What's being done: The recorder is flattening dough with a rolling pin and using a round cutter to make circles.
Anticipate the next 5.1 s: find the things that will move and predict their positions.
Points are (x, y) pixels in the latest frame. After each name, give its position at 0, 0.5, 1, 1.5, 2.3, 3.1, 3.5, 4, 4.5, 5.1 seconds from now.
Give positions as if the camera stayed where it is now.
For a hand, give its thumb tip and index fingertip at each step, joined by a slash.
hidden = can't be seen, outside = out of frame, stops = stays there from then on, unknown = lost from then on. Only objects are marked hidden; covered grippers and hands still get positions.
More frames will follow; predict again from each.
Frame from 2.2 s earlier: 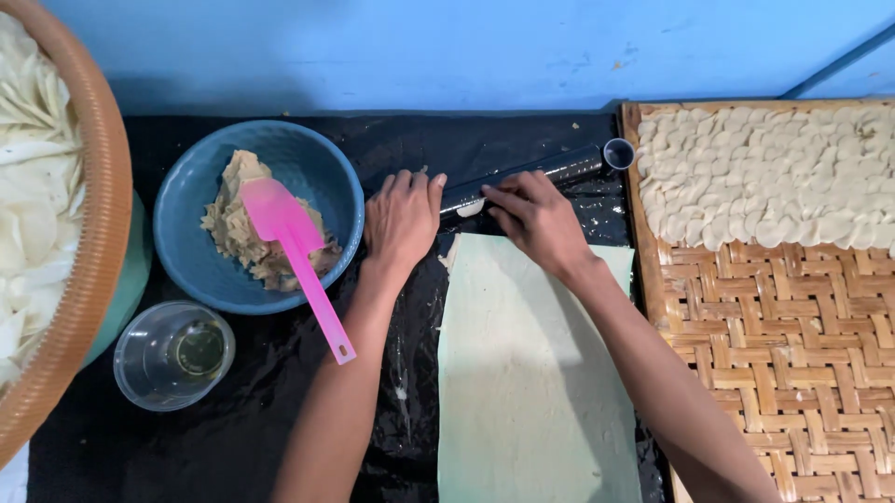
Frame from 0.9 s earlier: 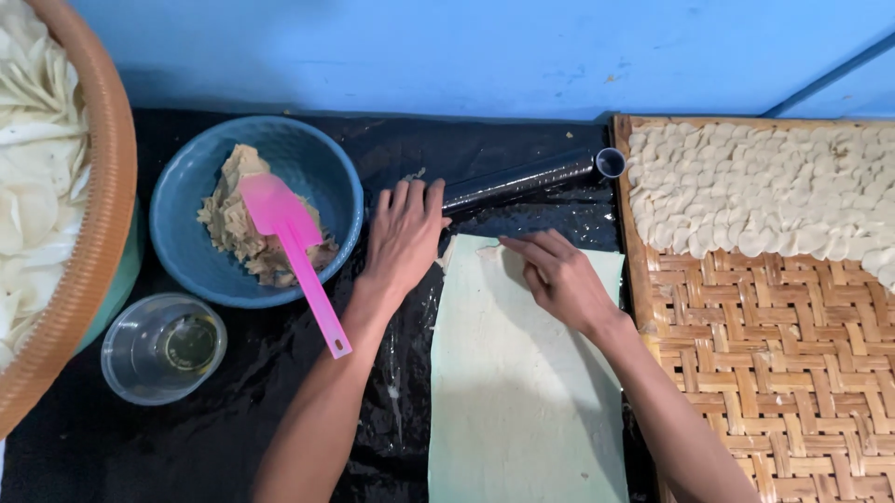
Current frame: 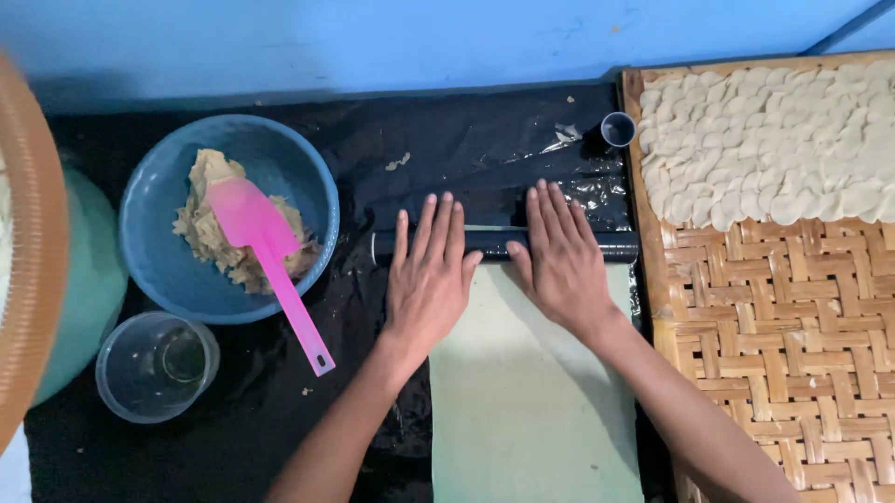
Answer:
black rolling pin: (503, 246) (500, 256) (498, 219) (494, 187) (493, 181) (491, 183) (492, 180) (508, 179) (510, 187) (470, 164)
small black round cutter: (615, 131) (615, 131) (615, 131) (615, 131) (615, 131) (615, 131) (615, 131) (615, 131) (615, 131) (617, 107)
small scrap of dough: (430, 259) (430, 259) (430, 259) (430, 259) (432, 245) (431, 260) (433, 270) (399, 221) hidden hidden
left hand: (476, 256)/(458, 207) (476, 283)/(449, 226) (485, 187)/(450, 145) (438, 172)/(424, 171) (414, 157)/(409, 176) (414, 158)/(409, 176) (416, 158)/(410, 177) (418, 161)/(414, 182) (426, 172)/(412, 189) (433, 229)/(423, 209)
right hand: (512, 243)/(537, 189) (511, 263)/(530, 210) (509, 174)/(524, 133) (530, 156)/(532, 148) (451, 224)/(437, 218) (443, 248)/(450, 252) (434, 282)/(441, 273) (412, 232)/(412, 223) (331, 242)/(345, 229) (609, 143)/(593, 96)

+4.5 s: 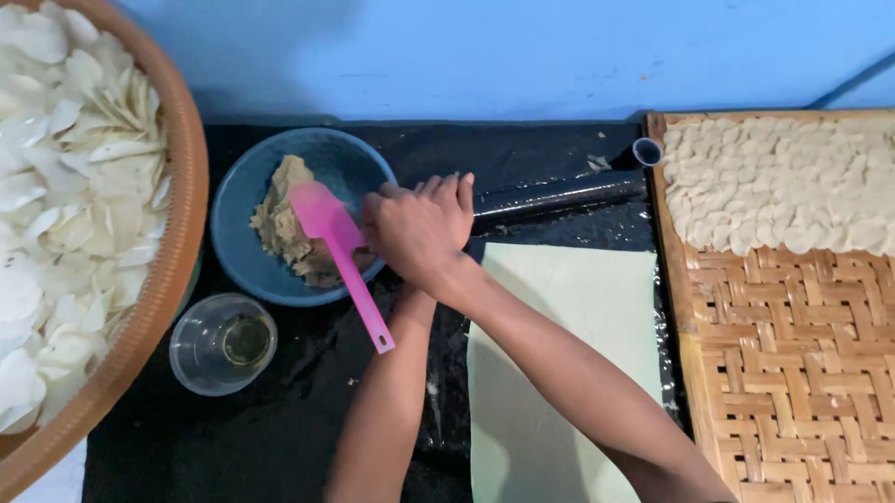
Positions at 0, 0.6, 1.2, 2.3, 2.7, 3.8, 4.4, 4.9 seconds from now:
black rolling pin: (538, 200) (509, 171) (509, 186) stops
small black round cutter: (643, 152) (642, 131) (688, 245) (523, 252) (484, 252) (531, 249) (520, 249) (515, 251)
left hand: (465, 178)/(449, 194) (474, 224)/(467, 205) (482, 246)/(483, 238) (462, 261)/(471, 234) stops
right hand: (376, 232)/(389, 223) (634, 163)/(622, 120) (657, 249)/(688, 236) (517, 268)/(536, 227) (488, 270)/(492, 231) (514, 261)/(540, 231) (505, 262)/(532, 243) (503, 257)/(533, 241)

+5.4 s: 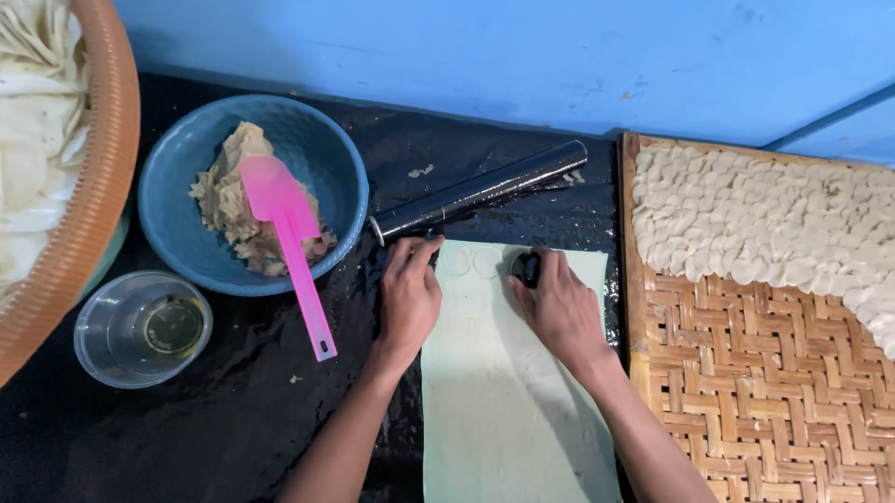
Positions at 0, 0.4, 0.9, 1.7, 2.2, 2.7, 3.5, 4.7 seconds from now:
small black round cutter: (527, 268) (516, 260) (514, 257) (549, 265) (543, 261) (593, 275) (578, 262) (445, 284)
right hand: (511, 279)/(542, 248) (499, 272)/(531, 256) (500, 262)/(534, 248) (533, 277)/(562, 254) (531, 263)/(563, 261) (575, 283)/(609, 260) (564, 263)/(594, 261) (439, 300)/(461, 276)

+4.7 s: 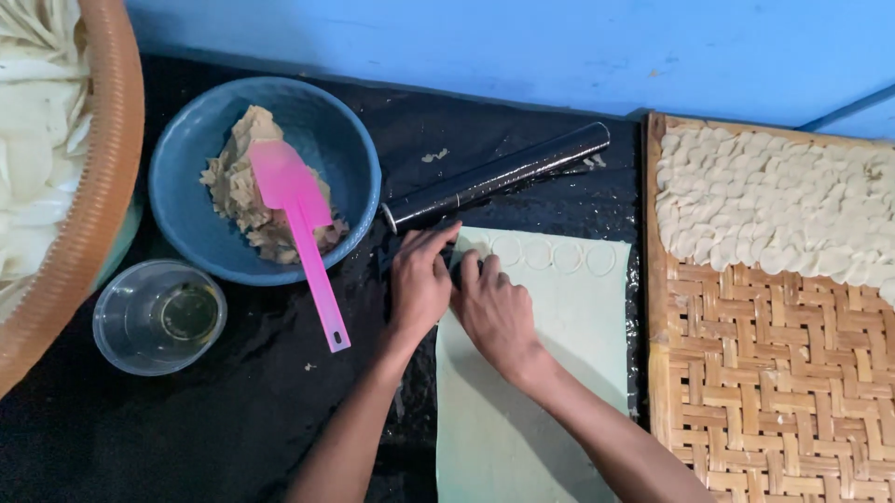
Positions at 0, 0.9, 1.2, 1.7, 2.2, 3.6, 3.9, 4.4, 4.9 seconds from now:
small black round cutter: (459, 271) (501, 281) (494, 275) (496, 277) (539, 293) (573, 296) (564, 288) (559, 285) (605, 294)
right hand: (453, 287)/(476, 263) (487, 297)/(514, 268) (479, 284)/(512, 274) (478, 288)/(510, 272) (524, 305)/(555, 277) (556, 305)/(591, 280) (547, 295)/(578, 278) (545, 294)/(578, 280) (585, 298)/(615, 281)

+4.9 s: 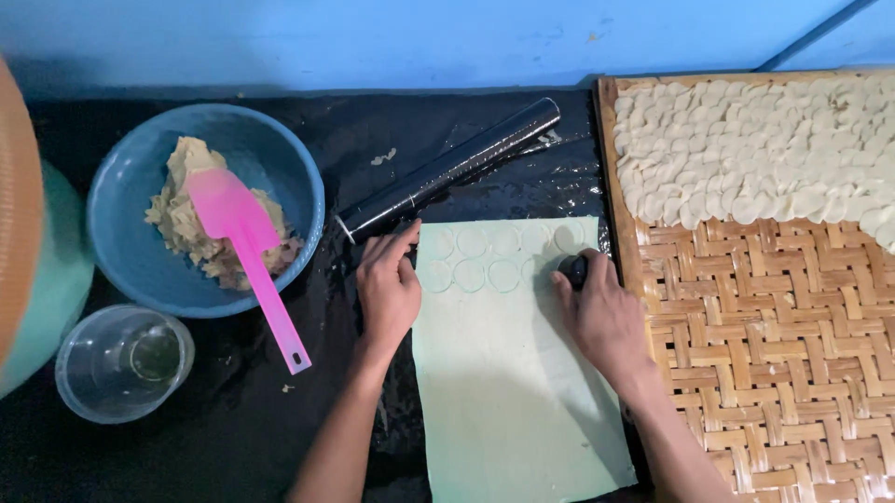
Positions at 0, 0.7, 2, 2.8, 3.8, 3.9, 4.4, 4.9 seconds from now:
small black round cutter: (573, 270) (566, 270) (593, 217) (428, 274) (477, 276) (476, 281) (460, 272) (460, 273)
pale green sheet with flattened dough: (513, 355) (513, 355) (518, 326) stops
left hand: (399, 258)/(416, 222) (400, 259)/(421, 222) (401, 234)/(412, 208) (395, 235)/(412, 196) stops
right hand: (553, 277)/(582, 255) (553, 276)/(583, 264) (597, 199)/(594, 191) (412, 290)/(444, 272) (463, 288)/(491, 258) (463, 295)/(488, 262) (448, 285)/(479, 272) (444, 290)/(474, 270)

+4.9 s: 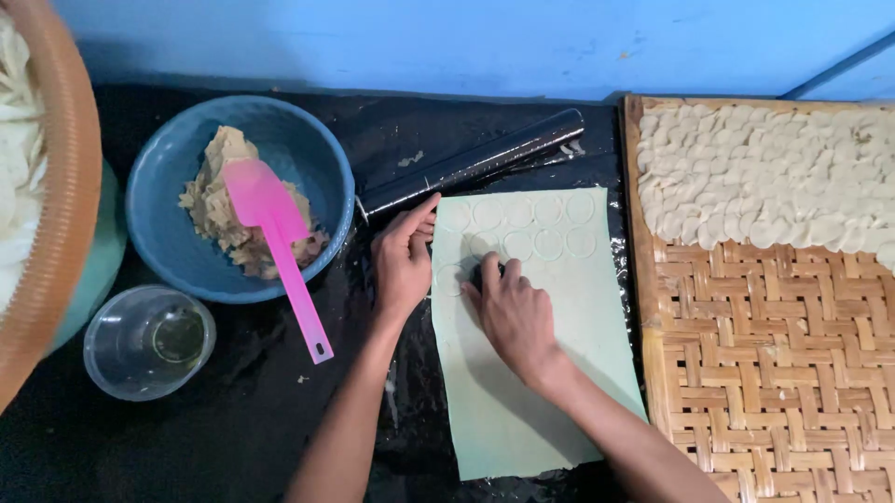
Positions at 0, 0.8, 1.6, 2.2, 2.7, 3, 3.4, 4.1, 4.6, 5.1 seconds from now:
small black round cutter: (478, 274) (516, 274) (515, 273) (550, 276) (543, 272) (562, 271) (588, 275) (582, 268) (635, 287) (451, 310)
right hand: (462, 290)/(492, 272) (501, 284)/(530, 268) (505, 282)/(531, 263) (533, 285)/(564, 265) (531, 280)/(563, 267) (550, 277)/(579, 264) (572, 282)/(604, 263) (571, 268)/(602, 264) (617, 292)/(652, 273) (437, 329)/(461, 295)

